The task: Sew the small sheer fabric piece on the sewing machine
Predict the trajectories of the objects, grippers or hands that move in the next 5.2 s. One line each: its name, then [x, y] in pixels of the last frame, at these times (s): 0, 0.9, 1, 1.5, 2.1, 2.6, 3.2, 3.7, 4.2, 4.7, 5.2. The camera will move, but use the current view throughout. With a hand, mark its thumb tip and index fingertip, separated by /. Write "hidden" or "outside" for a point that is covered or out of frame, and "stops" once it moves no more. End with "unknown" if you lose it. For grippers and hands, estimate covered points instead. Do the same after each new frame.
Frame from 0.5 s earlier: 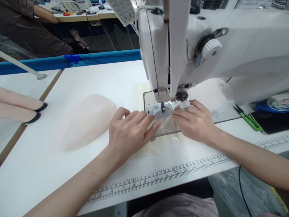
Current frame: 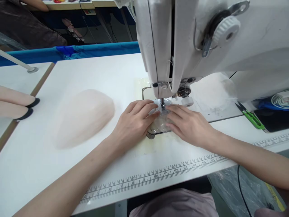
left hand: [152, 116]/[161, 113] [158, 123]/[164, 113] [157, 123]/[165, 114] [166, 128]/[169, 113] [168, 127]/[169, 113] [163, 125]/[165, 111] [162, 126]/[165, 116] [162, 124]/[165, 113] [162, 122]/[163, 113] [161, 116]/[162, 106] [158, 114]/[160, 103]
right hand: [167, 123]/[168, 118] [169, 118]/[167, 106] [170, 118]/[167, 107] [170, 115]/[167, 106] [171, 114]/[167, 106] [170, 122]/[166, 116] [172, 117]/[169, 121] [174, 114]/[169, 117] [169, 120]/[168, 118] [167, 118]/[166, 112] [170, 117]/[166, 110]

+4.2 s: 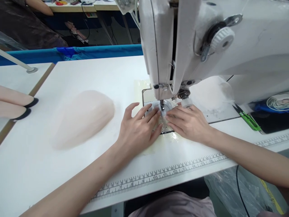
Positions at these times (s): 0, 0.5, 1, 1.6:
small sheer fabric piece: [163, 118] [163, 116] [163, 116] [154, 135]
left hand: [161, 123]/[163, 114] [161, 117]/[161, 107] [158, 115]/[160, 104] [147, 127]/[142, 134]
right hand: [168, 121]/[168, 119] [167, 119]/[166, 113] [169, 118]/[166, 111] [174, 143]/[165, 128]

